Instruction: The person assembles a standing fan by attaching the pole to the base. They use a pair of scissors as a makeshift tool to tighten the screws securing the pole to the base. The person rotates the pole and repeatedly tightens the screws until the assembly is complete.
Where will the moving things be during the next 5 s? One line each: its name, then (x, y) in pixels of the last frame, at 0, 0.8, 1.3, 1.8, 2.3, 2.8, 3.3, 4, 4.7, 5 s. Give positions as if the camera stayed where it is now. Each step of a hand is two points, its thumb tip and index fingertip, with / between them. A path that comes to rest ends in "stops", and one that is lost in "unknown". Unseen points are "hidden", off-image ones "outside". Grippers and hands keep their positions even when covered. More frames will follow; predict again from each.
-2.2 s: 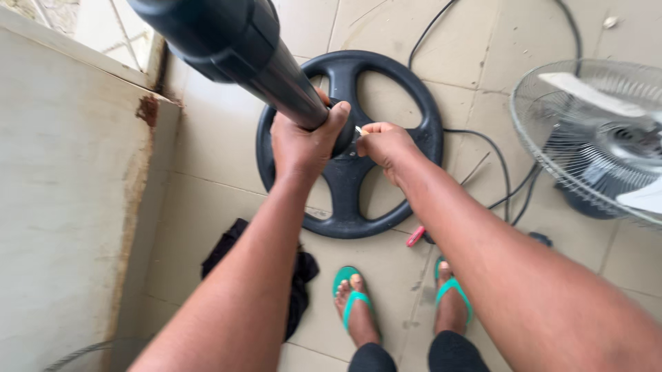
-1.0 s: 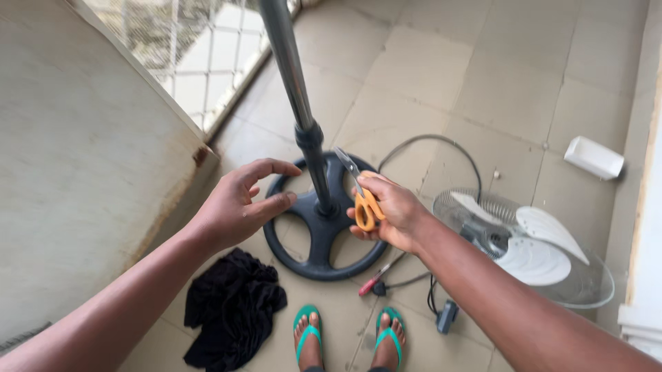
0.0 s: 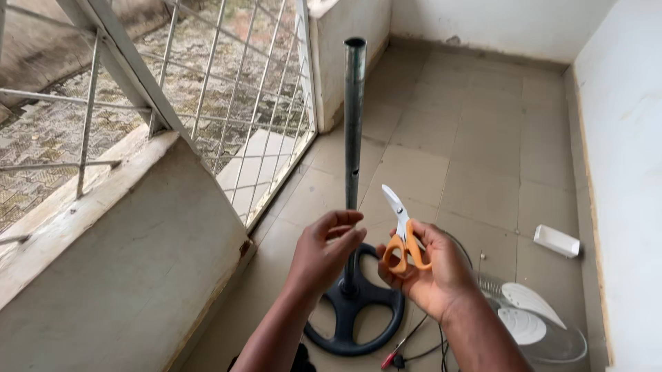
orange-handled scissors: (403, 234) (402, 275) (409, 271) (420, 270) (375, 233) (346, 242) (351, 247) (369, 255) (402, 271) (377, 292)
fan stand pole with round black base: (352, 196) (338, 230) (344, 252) (338, 240) (343, 238) (337, 240) (336, 245) (334, 254) (323, 246) (323, 246)
left hand: (360, 232)/(358, 219) (348, 154)/(348, 174) (347, 199)/(351, 214) (346, 202)/(345, 214) (347, 183)/(347, 203) (343, 186)/(341, 207) (343, 181)/(341, 201) (343, 187)/(337, 196) (324, 277)/(316, 270) (332, 273)/(326, 270)
right hand: (416, 221)/(395, 229) (415, 262)/(396, 271) (418, 254)/(404, 267) (424, 254)/(413, 266) (363, 239)/(363, 231) (333, 255)/(338, 242) (334, 256)/(339, 241) (354, 258)/(358, 250) (393, 260)/(393, 263) (369, 285)/(365, 282)

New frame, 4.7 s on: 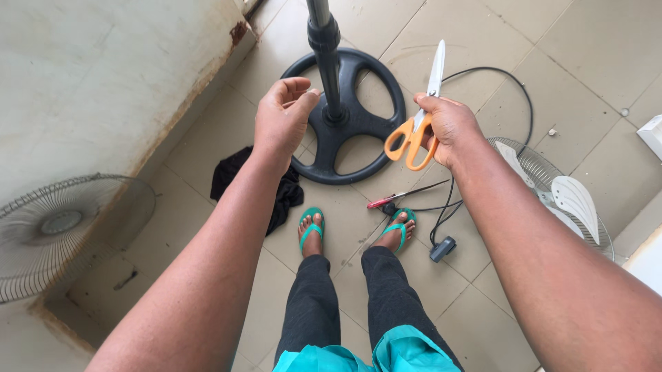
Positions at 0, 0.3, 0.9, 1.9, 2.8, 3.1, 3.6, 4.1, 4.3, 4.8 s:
orange-handled scissors: (423, 116) (383, 133) (270, 77) outside outside outside hidden hidden hidden outside
fan stand pole with round black base: (325, 46) (325, 46) outside outside outside outside outside outside stops
left hand: (317, 91)/(308, 82) (329, 90)/(323, 87) outside outside outside outside outside outside outside outside
right hand: (418, 98)/(415, 103) (375, 122)/(371, 117) (308, 59)/(322, 28) outside outside outside outside outside outside outside

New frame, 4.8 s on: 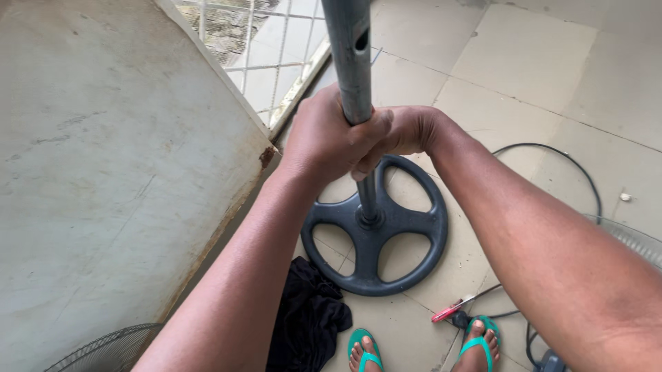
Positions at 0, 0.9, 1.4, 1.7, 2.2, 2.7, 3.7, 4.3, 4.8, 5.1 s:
orange-handled scissors: (375, 57) (381, 69) (366, 58) (376, 64) (370, 72) (374, 69) (364, 72) (359, 89) (355, 103) (344, 116)
fan stand pole with round black base: (358, 119) (359, 114) (353, 115) (357, 113) (353, 122) (357, 124) (352, 125) (368, 118) (374, 113) (370, 107)
left hand: (385, 115)/(364, 117) (385, 122)/(367, 130) (378, 116)/(359, 120) (380, 119)/(361, 122) (375, 121)/(356, 127) (377, 128)/(357, 130) (376, 121)/(358, 128) (384, 122)/(368, 117) (398, 120)/(365, 120) (392, 113)/(368, 112)
right hand: (356, 173)/(342, 155) (355, 177)/(338, 160) (333, 131)/(348, 130) (330, 158)/(335, 131) (327, 143)/(338, 133) (335, 167)/(336, 145) (329, 155)/(337, 130) (336, 147)/(348, 136) (351, 127)/(367, 120) (343, 127)/(361, 126)

